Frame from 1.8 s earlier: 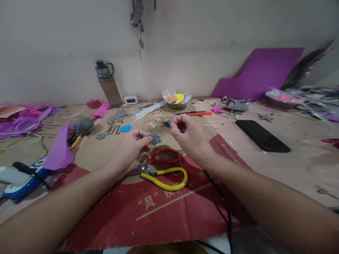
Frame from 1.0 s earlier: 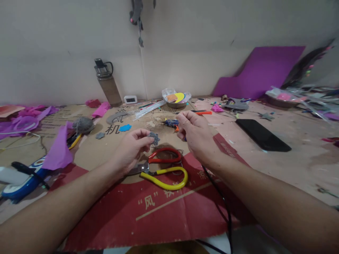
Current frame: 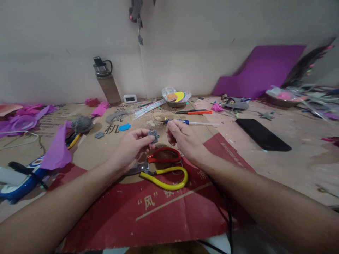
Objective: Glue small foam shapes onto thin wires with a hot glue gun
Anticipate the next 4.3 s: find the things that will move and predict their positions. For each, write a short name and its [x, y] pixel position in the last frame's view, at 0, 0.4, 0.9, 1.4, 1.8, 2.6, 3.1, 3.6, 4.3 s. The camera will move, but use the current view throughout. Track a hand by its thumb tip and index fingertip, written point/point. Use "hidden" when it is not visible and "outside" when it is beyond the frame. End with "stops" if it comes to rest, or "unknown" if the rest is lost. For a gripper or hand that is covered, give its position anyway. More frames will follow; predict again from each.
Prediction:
gray foam star: [154, 135] [156, 138] [153, 135] [155, 133] [152, 135] [150, 131] [145, 98] [129, 109] [153, 125]
left hand: [159, 137]/[154, 138] [160, 139]/[155, 141] [158, 136]/[153, 137] [159, 136]/[153, 138] [159, 138]/[152, 138] [154, 136]/[148, 134] [156, 105]/[147, 101] [133, 108]/[129, 109] [158, 131]/[154, 130]
right hand: [168, 120]/[168, 132] [168, 124]/[171, 131] [159, 135]/[157, 129] [164, 126]/[164, 135] [155, 140]/[160, 143] [152, 137]/[157, 139] [147, 104]/[157, 108] [167, 103]/[174, 120] [157, 127]/[159, 129]

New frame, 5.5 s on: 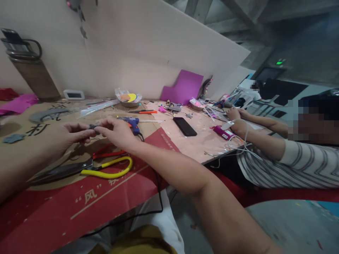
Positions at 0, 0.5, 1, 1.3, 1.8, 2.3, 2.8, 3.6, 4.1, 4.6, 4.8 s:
left hand: [99, 131]/[93, 134] [96, 131]/[90, 133] [94, 130]/[90, 133] [91, 124]/[93, 131] [96, 134]/[92, 136] [92, 131]/[90, 126] [95, 134]/[90, 126] [96, 130]/[94, 130] [93, 130]/[90, 133] [96, 132]/[91, 134] [96, 133]/[94, 136]
right hand: [94, 128]/[99, 130] [92, 127]/[98, 127] [94, 127]/[100, 130] [98, 128]/[102, 130] [101, 120]/[101, 127] [95, 131]/[98, 131] [99, 126]/[101, 121] [103, 120]/[109, 118] [95, 126]/[103, 122] [94, 125]/[101, 123] [95, 127]/[100, 130]

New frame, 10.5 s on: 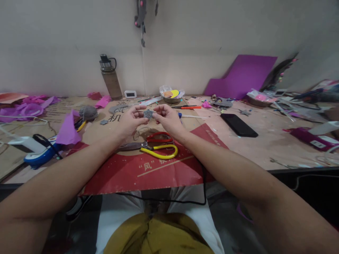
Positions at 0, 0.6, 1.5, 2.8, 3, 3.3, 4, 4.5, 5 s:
gray foam star: [148, 114] [148, 113] [145, 116] [99, 107] [93, 106] hidden hidden hidden hidden
left hand: [150, 120]/[146, 108] [151, 117]/[147, 119] [146, 119]/[143, 120] unknown
right hand: [151, 114]/[154, 111] [153, 115]/[154, 110] [170, 101]/[170, 108] [150, 127]/[148, 129] [148, 128]/[146, 131] [144, 133]/[147, 140] [144, 135]/[147, 140] stops

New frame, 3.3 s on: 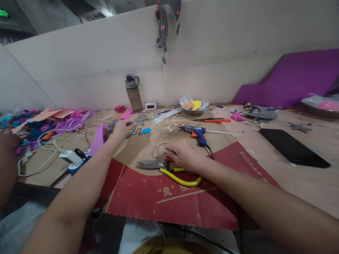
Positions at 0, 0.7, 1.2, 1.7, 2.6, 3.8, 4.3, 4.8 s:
blue foam star: [146, 131] [146, 131] [148, 130] [147, 130] [147, 122] [160, 128] [157, 128] [150, 130]
left hand: [135, 124]/[135, 126] [146, 129]/[147, 131] [145, 132]/[146, 132] [144, 131]/[145, 129] [146, 123]/[144, 122] [162, 129]/[157, 129] [159, 127]/[157, 129] [155, 133]/[155, 128]
right hand: [164, 150]/[168, 158] [164, 152]/[167, 158] [164, 154]/[167, 159] [165, 154]/[168, 160] [176, 148]/[170, 150] [185, 126]/[187, 126] [177, 143]/[178, 146] [185, 149]/[179, 147]

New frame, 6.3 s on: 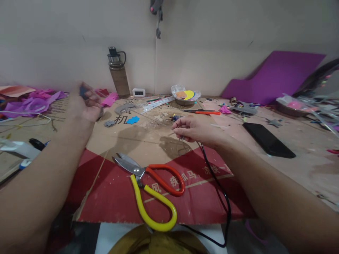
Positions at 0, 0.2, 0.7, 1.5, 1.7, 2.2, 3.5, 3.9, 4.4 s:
blue foam star: [78, 99] [59, 91] [100, 99] [154, 125] [155, 124] [150, 121] [163, 124] [156, 125] [149, 122]
thin gray string: [151, 120] [176, 131] [148, 150] [166, 125] [169, 129] [172, 134] [182, 152] [180, 153] [175, 152]
blue hot glue gun: [179, 119] [179, 119] [179, 119] [179, 119] [179, 119] [179, 119] [179, 119] [179, 119] [188, 119]
right hand: [174, 131]/[175, 130] [179, 128]/[180, 129] [178, 143]/[177, 143] [166, 124]/[167, 125] [168, 122]/[171, 127] [171, 121]/[175, 124] [177, 117]/[178, 121] [187, 108]/[181, 116] [189, 128]/[189, 128]

